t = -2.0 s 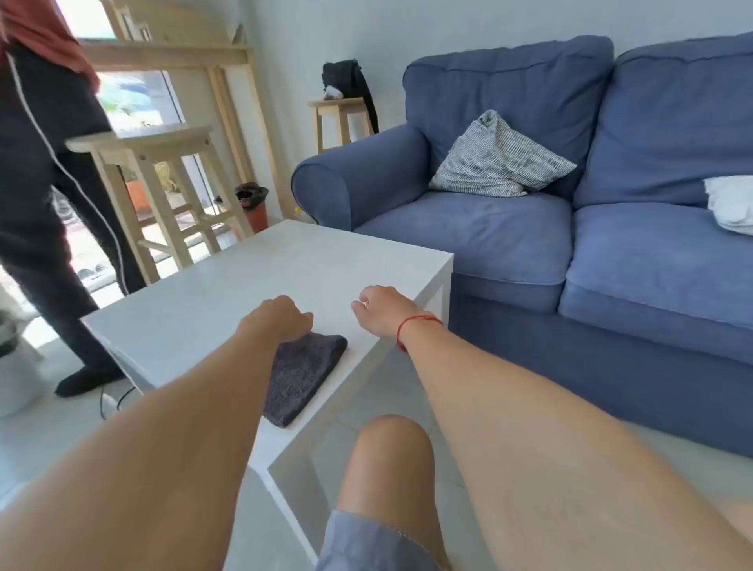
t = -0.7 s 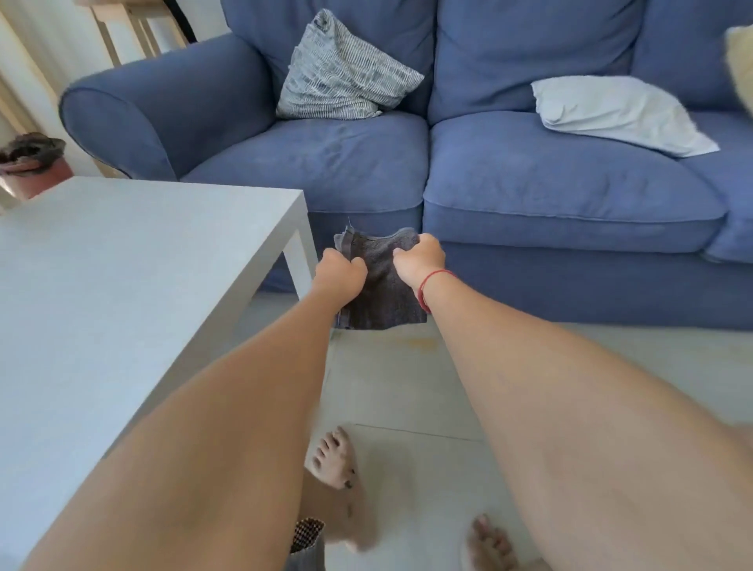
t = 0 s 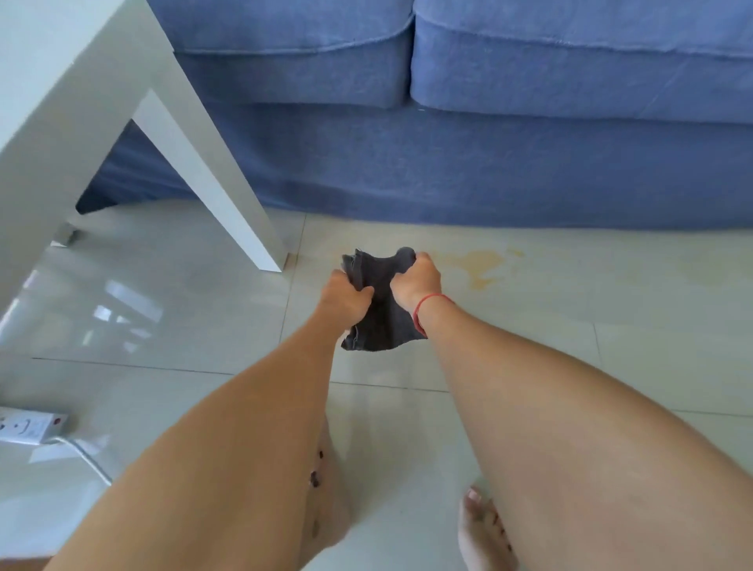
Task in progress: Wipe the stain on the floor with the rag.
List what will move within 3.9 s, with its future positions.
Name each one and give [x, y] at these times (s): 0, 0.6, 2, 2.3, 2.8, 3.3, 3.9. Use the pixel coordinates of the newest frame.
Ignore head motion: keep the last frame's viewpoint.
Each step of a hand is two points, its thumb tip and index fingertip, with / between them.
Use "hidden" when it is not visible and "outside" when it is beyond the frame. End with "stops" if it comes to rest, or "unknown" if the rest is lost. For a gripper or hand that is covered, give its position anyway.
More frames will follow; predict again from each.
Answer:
dark gray rag: [382, 303] [394, 315] [380, 286] [392, 304] [371, 281] [393, 277] [388, 292]
left hand: [370, 288]/[355, 287] [328, 295]/[299, 278] [319, 294]/[288, 283] [319, 293]/[289, 283] [318, 294]/[288, 281] [316, 295]/[288, 283] [285, 296]/[257, 282]
right hand: [403, 276]/[410, 261] [357, 319]/[375, 286] [352, 288]/[357, 265] [371, 315]/[368, 293] [343, 285]/[347, 262] [367, 275]/[371, 254] [367, 301]/[363, 281]

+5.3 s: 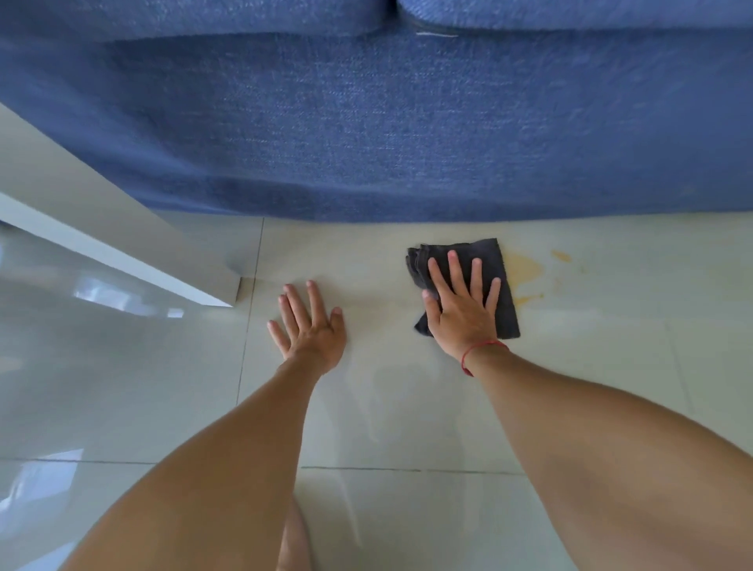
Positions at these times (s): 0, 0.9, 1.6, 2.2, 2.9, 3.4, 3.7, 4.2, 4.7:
dark gray rag: [464, 290] [490, 297] [543, 310] [506, 301] [498, 287] [550, 278] [468, 295] [511, 289] [435, 306]
left hand: [332, 309]/[308, 282] [388, 306]/[367, 275] [407, 288]/[388, 258] [415, 285]/[395, 252] [427, 281]/[408, 252] [428, 284]/[410, 254] [391, 273]/[377, 257] [366, 295]/[346, 267] [339, 293]/[315, 270]
right hand: [429, 291]/[434, 259] [458, 300]/[461, 268] [510, 310]/[513, 278] [474, 312]/[474, 281] [463, 296]/[463, 267] [512, 270]/[526, 242] [433, 305]/[431, 275] [474, 283]/[487, 253] [409, 326]/[401, 296]

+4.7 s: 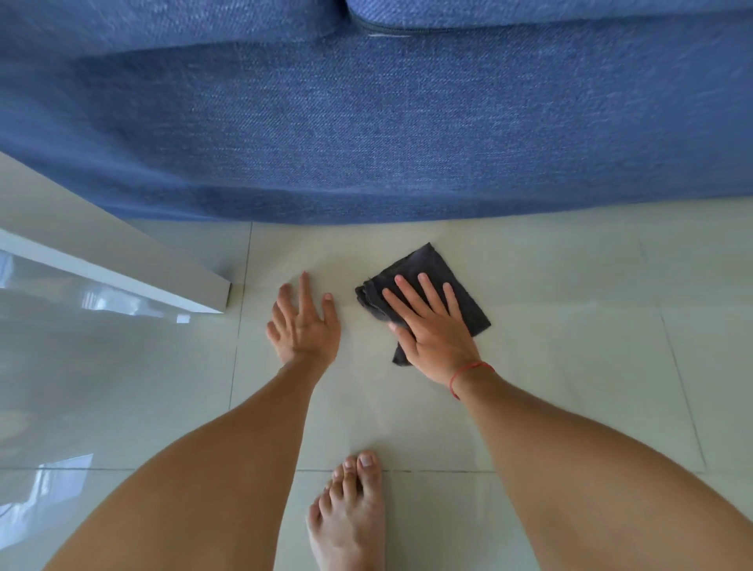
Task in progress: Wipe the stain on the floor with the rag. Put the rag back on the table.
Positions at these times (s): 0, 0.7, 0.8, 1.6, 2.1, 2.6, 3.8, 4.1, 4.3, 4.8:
dark gray rag: [422, 304] [378, 282] [363, 298] [332, 319] [362, 296] [377, 332] [398, 300] [403, 311] [407, 345] [457, 230]
left hand: [325, 295]/[302, 272] [291, 315]/[269, 292] [286, 316]/[265, 293] [251, 337]/[230, 312] [235, 345]/[211, 322] [242, 337]/[215, 316] [389, 288]/[348, 284] [394, 302]/[352, 299] [399, 339]/[364, 335] [438, 199]/[398, 206]
right hand: [397, 325]/[389, 295] [341, 297]/[345, 268] [329, 325]/[326, 294] [302, 350]/[294, 319] [319, 310]/[327, 278] [359, 357]/[346, 328] [415, 277]/[444, 279] [421, 290]/[444, 293] [426, 327]/[449, 327] [513, 172]/[528, 162]

